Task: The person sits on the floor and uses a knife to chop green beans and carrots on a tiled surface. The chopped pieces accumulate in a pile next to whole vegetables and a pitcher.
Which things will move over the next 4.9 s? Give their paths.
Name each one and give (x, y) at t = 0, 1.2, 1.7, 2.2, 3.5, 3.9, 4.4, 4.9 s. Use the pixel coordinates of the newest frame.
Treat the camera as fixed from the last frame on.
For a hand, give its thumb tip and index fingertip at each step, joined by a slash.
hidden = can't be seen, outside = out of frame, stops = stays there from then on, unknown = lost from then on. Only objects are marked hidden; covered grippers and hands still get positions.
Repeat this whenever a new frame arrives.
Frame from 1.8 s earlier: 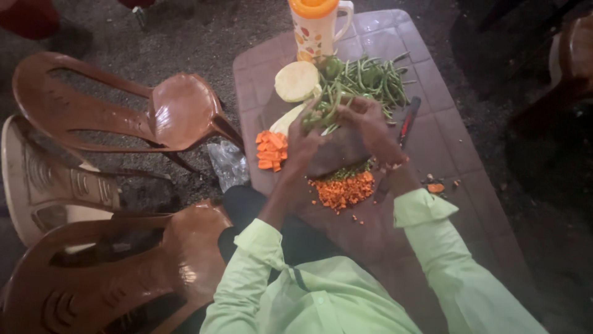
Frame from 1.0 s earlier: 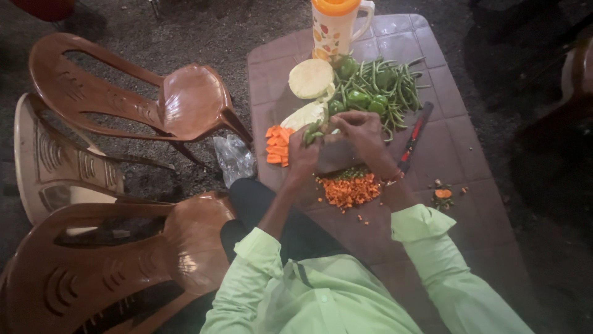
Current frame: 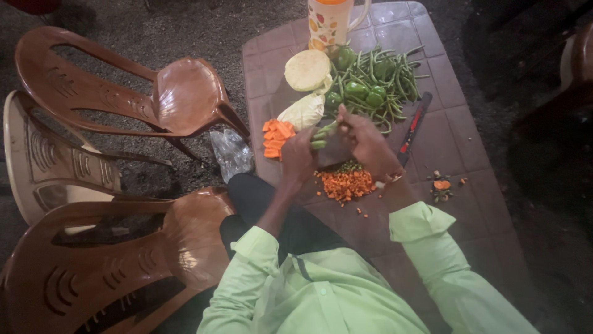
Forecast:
bunch of green beans: (323, 135) (324, 142) (311, 150) (310, 152) (335, 146) (338, 145) (345, 147) (348, 157)
left hand: (317, 141)/(317, 129) (330, 148)/(333, 138) (322, 135)/(323, 141) (324, 133)/(329, 133) (343, 130)/(350, 127) (356, 138)/(358, 138) (362, 146)/(368, 142) (356, 162)/(358, 154)
right hand: (345, 120)/(339, 131) (339, 153)/(334, 154) (426, 167)/(429, 170) (410, 148)/(413, 145) (378, 153)/(374, 153) (376, 151)/(370, 149) (435, 164)/(440, 161) (375, 151)/(367, 145)

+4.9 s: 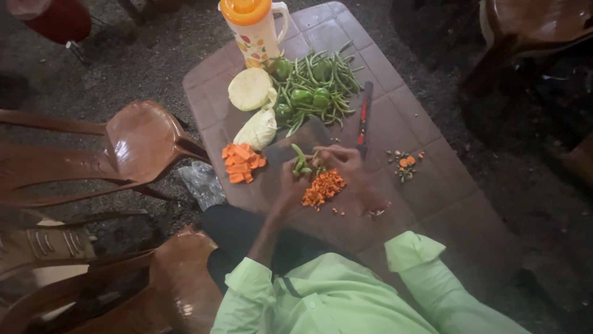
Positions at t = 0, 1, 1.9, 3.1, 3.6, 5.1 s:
bunch of green beans: (302, 164) (308, 181) (303, 177) (300, 152) (295, 158) (290, 165)
left hand: (311, 167)/(312, 158) (323, 197)/(326, 193) (313, 188)/(309, 190) (311, 153)/(306, 157) (304, 154)/(307, 149) (294, 165)/(298, 157)
right hand: (322, 153)/(315, 149) (331, 185)/(328, 191) (324, 190)/(323, 185) (387, 169)/(389, 165) (380, 158)/(385, 149) (300, 170)/(298, 168)

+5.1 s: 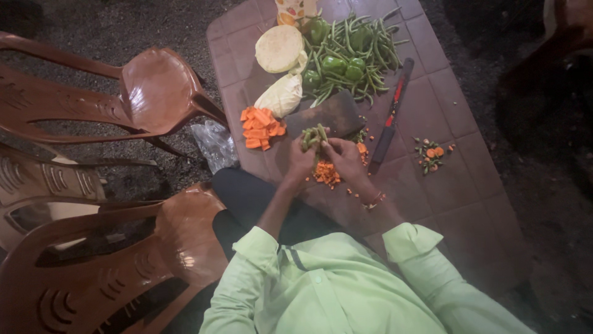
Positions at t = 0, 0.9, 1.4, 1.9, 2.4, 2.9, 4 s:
bunch of green beans: (314, 137) (283, 144) (286, 143) (328, 121) (326, 118) (326, 125) (325, 126)
red and black knife: (392, 114) (392, 114) (392, 110) (401, 113) (364, 111) (350, 122) (340, 115)
left hand: (318, 138)/(323, 129) (282, 152)/(278, 141) (282, 152)/(279, 135) (346, 130)/(327, 115) (328, 131)/(323, 116) (329, 130)/(326, 123) (321, 132)/(324, 127)
right hand: (324, 143)/(321, 142) (331, 154)/(332, 146) (371, 143)/(394, 129) (390, 155)/(387, 151) (361, 172)/(358, 152) (362, 155)/(344, 157) (365, 148)/(363, 142)

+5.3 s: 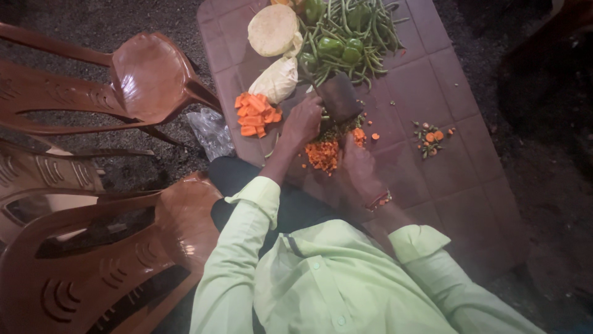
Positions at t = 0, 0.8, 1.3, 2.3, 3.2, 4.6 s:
red and black knife: (331, 112) (326, 111) (325, 112) (322, 116) (317, 116) (319, 120)
right hand: (342, 151)/(350, 139) (338, 141)/(344, 125) (335, 141)/(340, 123) (336, 154)/(343, 145) (335, 143)/(336, 126) (331, 156)/(341, 136)

